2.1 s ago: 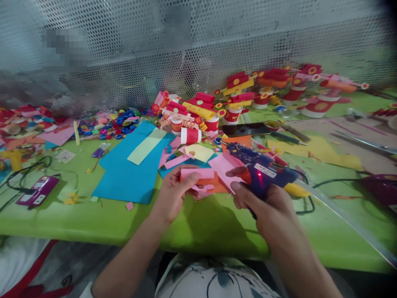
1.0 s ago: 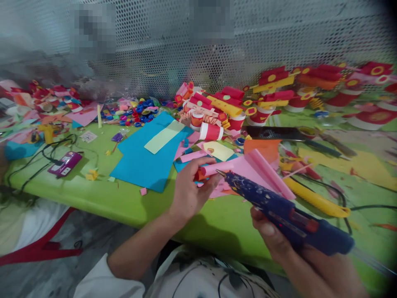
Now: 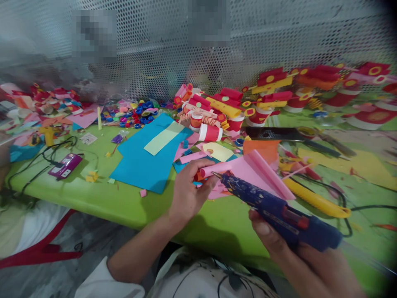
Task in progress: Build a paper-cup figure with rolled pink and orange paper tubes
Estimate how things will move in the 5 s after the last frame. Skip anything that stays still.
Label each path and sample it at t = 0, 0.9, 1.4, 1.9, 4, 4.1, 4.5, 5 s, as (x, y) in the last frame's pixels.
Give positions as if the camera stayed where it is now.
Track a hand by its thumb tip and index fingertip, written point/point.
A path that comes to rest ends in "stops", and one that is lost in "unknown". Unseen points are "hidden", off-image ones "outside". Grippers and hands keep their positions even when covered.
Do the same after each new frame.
blue hot glue gun: (278, 212) (280, 211) (282, 210) hidden hidden hidden (294, 208) hidden
right hand: (253, 224)/(250, 222) (252, 222)/(253, 228) (256, 217)/(260, 233) unknown

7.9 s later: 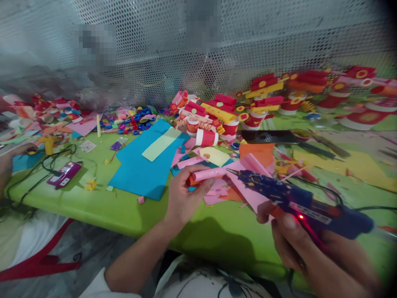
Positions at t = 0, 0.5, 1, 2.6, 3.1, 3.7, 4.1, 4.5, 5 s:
blue hot glue gun: hidden hidden outside (370, 199) stops
pink and orange paper tube bundle: (207, 175) (205, 174) (210, 180) (187, 164) (213, 183) stops
thin pink paper tube: hidden hidden hidden (206, 188) (237, 164) (221, 169) (216, 172) stops
left hand: (214, 178)/(209, 170) (213, 176)/(205, 168) (220, 186)/(213, 174) (193, 164)/(187, 158) (222, 187)/(214, 176) stops

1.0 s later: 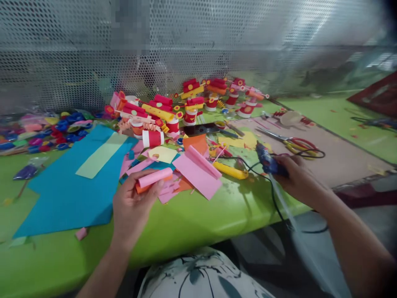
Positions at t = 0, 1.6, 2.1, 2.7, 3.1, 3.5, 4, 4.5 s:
blue hot glue gun: (270, 162) (250, 160) stops
pink and orange paper tube bundle: (154, 180) (128, 170) (159, 182) stops
thin pink paper tube: hidden (157, 188) (176, 158) (162, 166) (158, 170) stops
left hand: (164, 182)/(157, 172) (133, 169)/(128, 163) (165, 183)/(159, 174) (166, 181)/(161, 173) stops
right hand: (270, 169)/(268, 158) (159, 184)/(162, 185) (178, 159)/(183, 166) (171, 165)/(169, 166) (167, 170)/(165, 169) stops

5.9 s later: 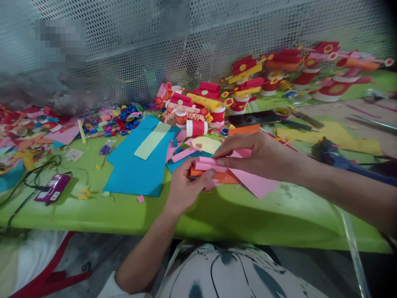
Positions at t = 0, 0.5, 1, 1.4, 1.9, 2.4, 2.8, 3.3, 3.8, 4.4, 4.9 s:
left hand: (216, 170)/(208, 163) (214, 170)/(208, 165) (216, 171)/(209, 166) (217, 172)/(209, 168) (215, 170)/(208, 165) (215, 171)/(206, 163) (215, 171)/(208, 165) (215, 172)/(210, 164) (212, 169)/(206, 164) (207, 164)/(203, 159) (206, 164)/(200, 152)
right hand: (216, 162)/(214, 160) (219, 158)/(214, 163) (220, 159)/(212, 162) (217, 162)/(210, 162) (214, 160)/(206, 160) (212, 160)/(205, 158) (208, 161)/(204, 161) (208, 164)/(203, 163) (216, 157)/(209, 147) (213, 175)/(208, 156) (211, 171)/(209, 163)

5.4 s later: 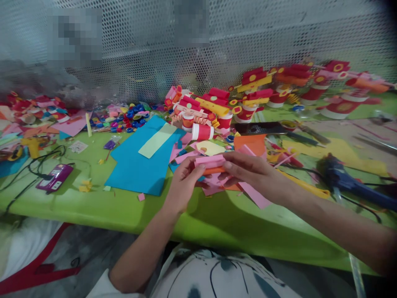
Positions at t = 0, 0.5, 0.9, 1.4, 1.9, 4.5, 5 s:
pink and orange paper tube bundle: (210, 166) (212, 167) (211, 165) (211, 164) (213, 166) (217, 169) (229, 183)
thin pink paper tube: (210, 159) (210, 158) (210, 154) (211, 154) (213, 155) (216, 159) (232, 174)
left hand: (206, 162)/(206, 158) (207, 163)/(206, 156) (214, 171)/(203, 153) (216, 172)/(201, 150) (218, 175)/(203, 152) (223, 176)/(205, 153) (233, 191)/(218, 162)
right hand: (221, 168)/(212, 161) (223, 164)/(215, 164) (223, 167)/(215, 157) (222, 174)/(215, 163) (224, 165)/(221, 165) (292, 224)/(291, 225) (237, 193)/(236, 184)

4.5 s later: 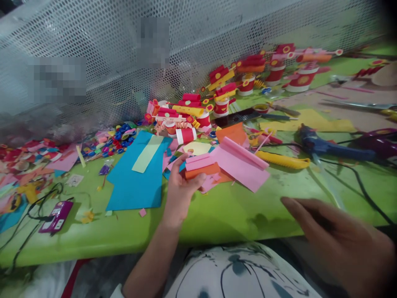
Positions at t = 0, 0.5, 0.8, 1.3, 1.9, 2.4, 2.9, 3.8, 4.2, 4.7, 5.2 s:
pink and orange paper tube bundle: (202, 167) (216, 177) (224, 174) (237, 172) (225, 182) stops
thin pink paper tube: (198, 158) (216, 168) (225, 166) (239, 164) (224, 176) (222, 176) (225, 176) (223, 175) (223, 175) (223, 177) (225, 174)
red and white paper cup: (186, 136) (186, 136) (186, 136) (186, 136) (186, 136) (186, 136) (183, 133) (147, 132) (159, 135) (163, 140) (168, 141)
left hand: (206, 173)/(189, 155) (220, 184)/(203, 160) (221, 188)/(202, 158) (189, 165)/(193, 167) (181, 156)/(167, 139) (180, 141)/(179, 131) (182, 142)/(178, 127) (150, 127)/(153, 132) (159, 132)/(162, 137) (171, 140)/(157, 131) (179, 145)/(164, 133)
right hand: (282, 199)/(283, 201) (222, 184)/(223, 176) (229, 182)/(231, 174) (245, 180)/(247, 172) (238, 185)/(235, 178) (235, 186)/(232, 176) (239, 184)/(234, 176) (236, 185)/(233, 178) (234, 189)/(232, 178) (236, 184)/(231, 177) (236, 183)/(233, 173)

